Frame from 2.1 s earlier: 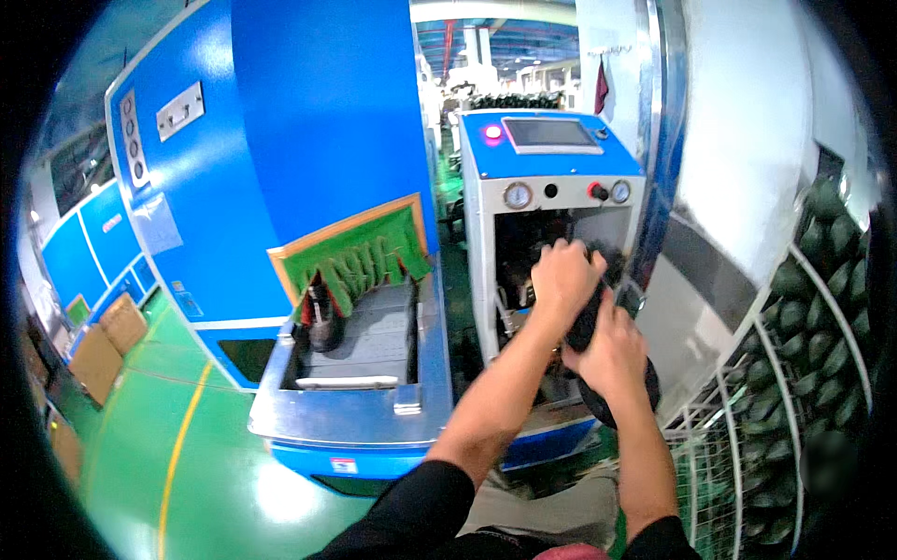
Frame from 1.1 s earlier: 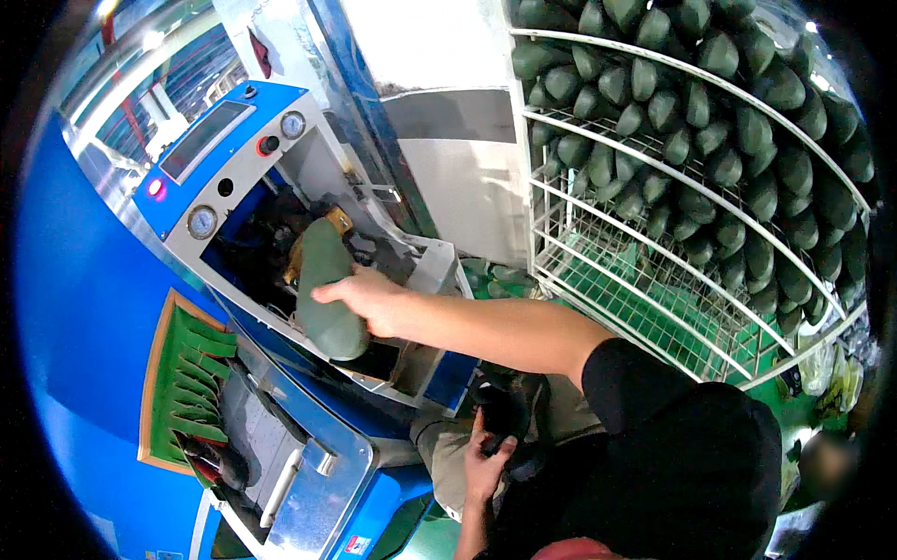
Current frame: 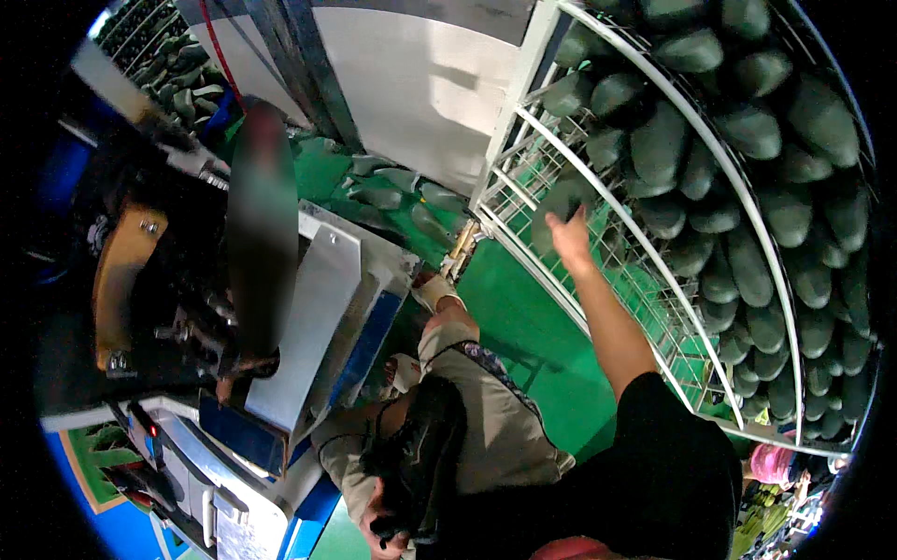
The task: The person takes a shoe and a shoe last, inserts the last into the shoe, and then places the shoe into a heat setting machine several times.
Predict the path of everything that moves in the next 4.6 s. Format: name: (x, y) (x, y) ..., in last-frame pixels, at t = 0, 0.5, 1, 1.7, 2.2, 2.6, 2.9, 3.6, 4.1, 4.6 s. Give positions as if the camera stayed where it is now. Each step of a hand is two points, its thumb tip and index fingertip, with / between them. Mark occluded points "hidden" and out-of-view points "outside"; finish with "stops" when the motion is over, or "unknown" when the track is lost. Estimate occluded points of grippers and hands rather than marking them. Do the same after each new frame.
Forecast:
black and gray sneaker: (418, 455) (410, 456) (420, 466) outside stops
green shoe last: (562, 210) (533, 153) hidden hidden hidden (535, 154) stops
black and gray sneaker: (143, 484) (143, 484) (143, 484) (143, 484) (143, 484) (132, 488) (132, 482) (181, 517) (237, 548) outside
left hand: (408, 510)/(396, 501) (412, 515)/(394, 506) (423, 525)/(397, 503) outside (185, 545)/(188, 547) (159, 470)/(152, 474) (165, 469)/(154, 474) (228, 502)/(199, 496) outside (237, 555)/(226, 554)
right hand: (548, 212)/(581, 202) (542, 136)/(544, 141) (484, 263)/(466, 261) (302, 284)/(317, 283) (339, 315)/(339, 315) (284, 346)/(311, 354) (282, 344)/(305, 351) (274, 339)/(297, 343) (261, 347)/(283, 350) (301, 369)/(302, 351)

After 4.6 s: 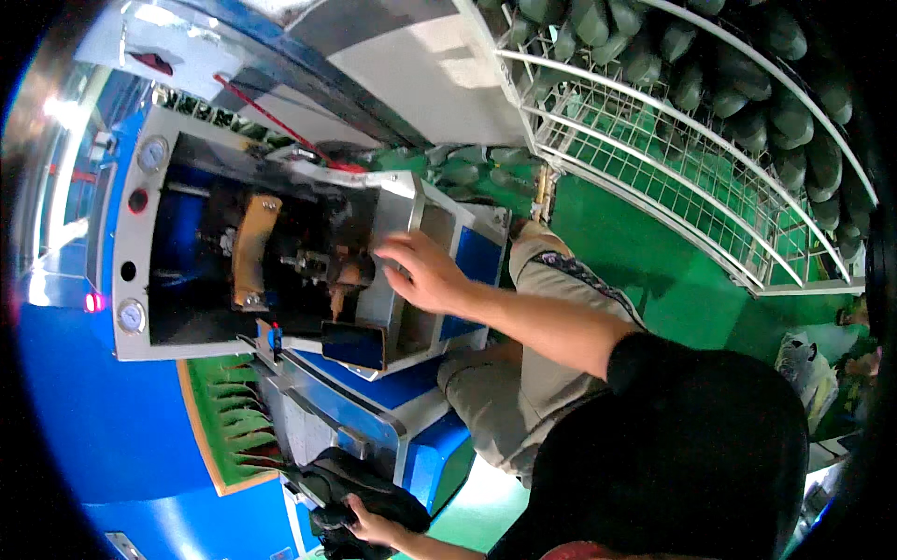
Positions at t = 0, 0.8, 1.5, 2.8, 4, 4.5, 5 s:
black and gray sneaker: (345, 521) (526, 373) (529, 363) (512, 377) (493, 330) (299, 226) (311, 220)
green shoe last: (317, 489) (457, 359) (458, 354) (443, 381) (418, 354) (252, 309) (272, 294)
left hand: (352, 496)/(344, 503) (456, 427)/(473, 393) (502, 402)/(469, 393) (500, 406)/(496, 401) (484, 398)/(476, 381) (346, 290)/(347, 268) (346, 272)/(355, 254)
right hand: (388, 270)/(385, 252) (532, 331)/(519, 340) (536, 325)/(523, 311) (502, 358)/(495, 291) (501, 295)/(471, 251) (238, 267)/(209, 197) (256, 264)/(221, 220)

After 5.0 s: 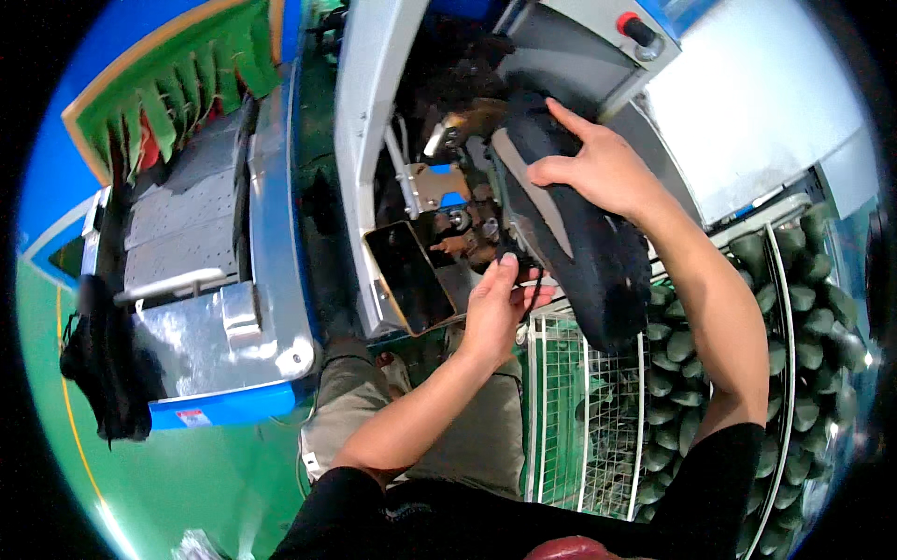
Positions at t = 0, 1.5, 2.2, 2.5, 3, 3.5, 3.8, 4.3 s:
black and gray sneaker: (572, 224) (602, 362) (496, 462) (445, 452) (445, 438) (439, 445) (453, 439) (111, 371)
green shoe last: (502, 189) (556, 209) (552, 221) (554, 321) (589, 381) (596, 347) hidden hidden
left hand: (511, 258)/(526, 261) (507, 402)/(515, 380) (464, 501)/(469, 460) (392, 467)/(393, 438) (383, 435)/(381, 413) (377, 442)/(374, 435) (396, 483)/(384, 458) (139, 484)/(117, 449)
right hand: (542, 172)/(555, 104) (596, 383)/(668, 356) (590, 244)/(544, 221) (565, 401)/(568, 338) (577, 382)/(595, 386) (600, 339)/(605, 350) (578, 356)/(579, 355) (506, 349)/(505, 337)

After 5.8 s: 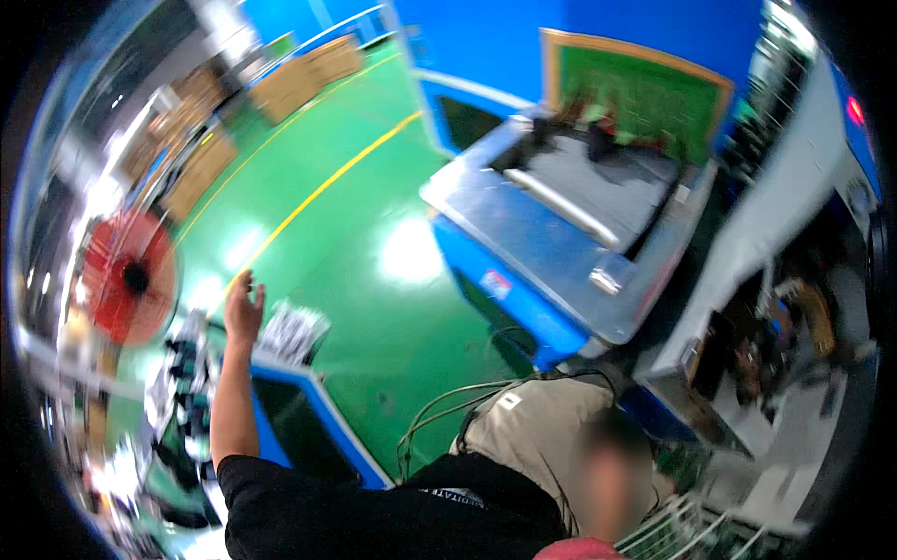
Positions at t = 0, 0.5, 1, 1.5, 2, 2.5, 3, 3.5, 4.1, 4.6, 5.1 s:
black and gray sneaker: (600, 140) (606, 145) (592, 146) (529, 245) (553, 242) (570, 243) (566, 241) (571, 244) (607, 432) (624, 481) (608, 463)
green shoe last: hidden hidden (615, 145) (557, 198) (574, 197) (595, 209) (590, 209) (595, 208) (632, 378) (666, 457) (647, 422)
left hand: (266, 286)/(256, 270) (614, 165)/(583, 140) (583, 147)/(576, 148) (468, 249)/(480, 255) (567, 219)/(538, 197) (562, 215)/(559, 199) (570, 225)/(542, 185) (568, 237)/(560, 213) (585, 388)/(594, 379) (655, 329)/(661, 339) (604, 435)/(609, 424)
right hand: (591, 465)/(603, 451) (591, 509)/(602, 504) (593, 492)/(611, 486) (607, 470)/(627, 459) (600, 464)/(615, 456) (594, 468)/(599, 463) (613, 467)/(621, 463) (593, 460)/(601, 450) (616, 458)/(657, 436) (627, 500)/(637, 482) (630, 471)/(631, 449)

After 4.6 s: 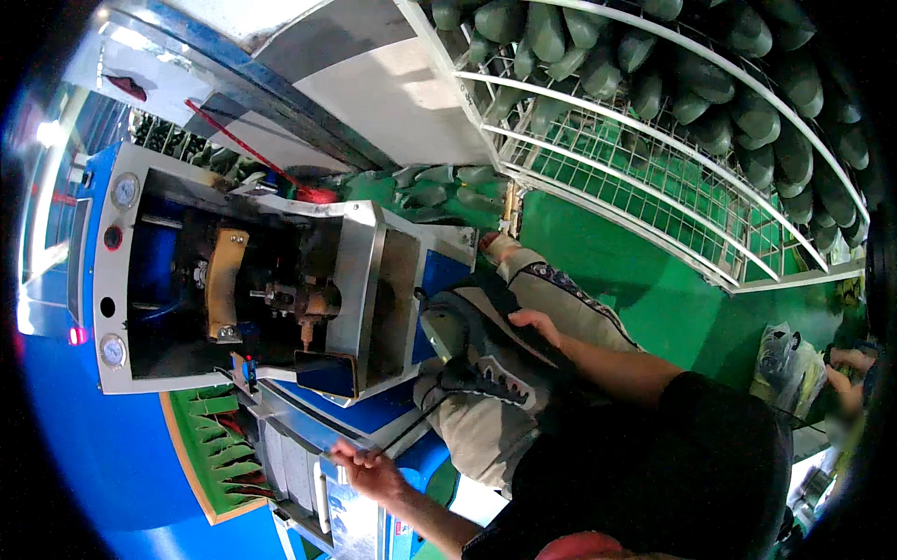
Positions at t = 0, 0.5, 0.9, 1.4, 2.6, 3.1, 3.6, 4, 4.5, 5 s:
black and gray sneaker: (493, 350) (491, 368) (482, 368) (493, 358) (494, 343) (285, 275) (266, 259) (264, 266) (253, 276) (273, 305)
green shoe last: (443, 333) (428, 366) (430, 352) hidden (415, 371) (221, 371) (225, 350) (221, 344) (216, 336) (211, 328)
left hand: (340, 455)/(345, 439) (458, 418)/(448, 412) (430, 432)/(424, 420) (460, 390)/(454, 386) (439, 399)/(451, 388) (359, 328)/(376, 315) (341, 284)/(342, 277) (367, 330)/(369, 304) (405, 379)/(416, 360) (439, 369)/(455, 349)
right hand: (512, 326)/(491, 325) (484, 343)/(472, 336) (471, 339)/(466, 318) (488, 326)/(477, 321) (501, 307)/(486, 307) (236, 297)/(213, 210) (222, 305)/(198, 241) (218, 301)/(197, 241) (215, 298)/(186, 250) (254, 300)/(193, 229)

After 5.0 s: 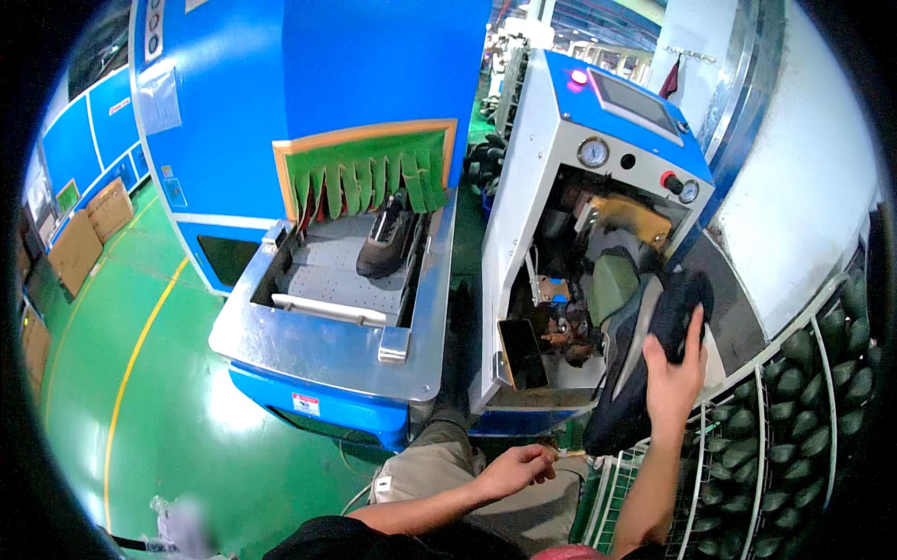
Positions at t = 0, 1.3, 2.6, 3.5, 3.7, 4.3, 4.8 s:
black and gray sneaker: (648, 357) (492, 521) (503, 525) (415, 480) (293, 383) (277, 330) (265, 316)
green shoe last: (614, 284) (625, 350) (652, 508) hidden hidden hidden hidden
left hand: (551, 455)/(556, 460) (497, 493)/(497, 486) (522, 501)/(504, 492) (352, 394)/(372, 395) (230, 368)/(257, 352) (297, 341)/(274, 332) (385, 236)/(366, 222)
right hand: (652, 343)/(701, 307) (644, 389)/(620, 360) (664, 498)/(673, 505) (585, 501)/(597, 490) (608, 457)/(613, 449) (605, 369)/(607, 385) (600, 375)/(604, 389)

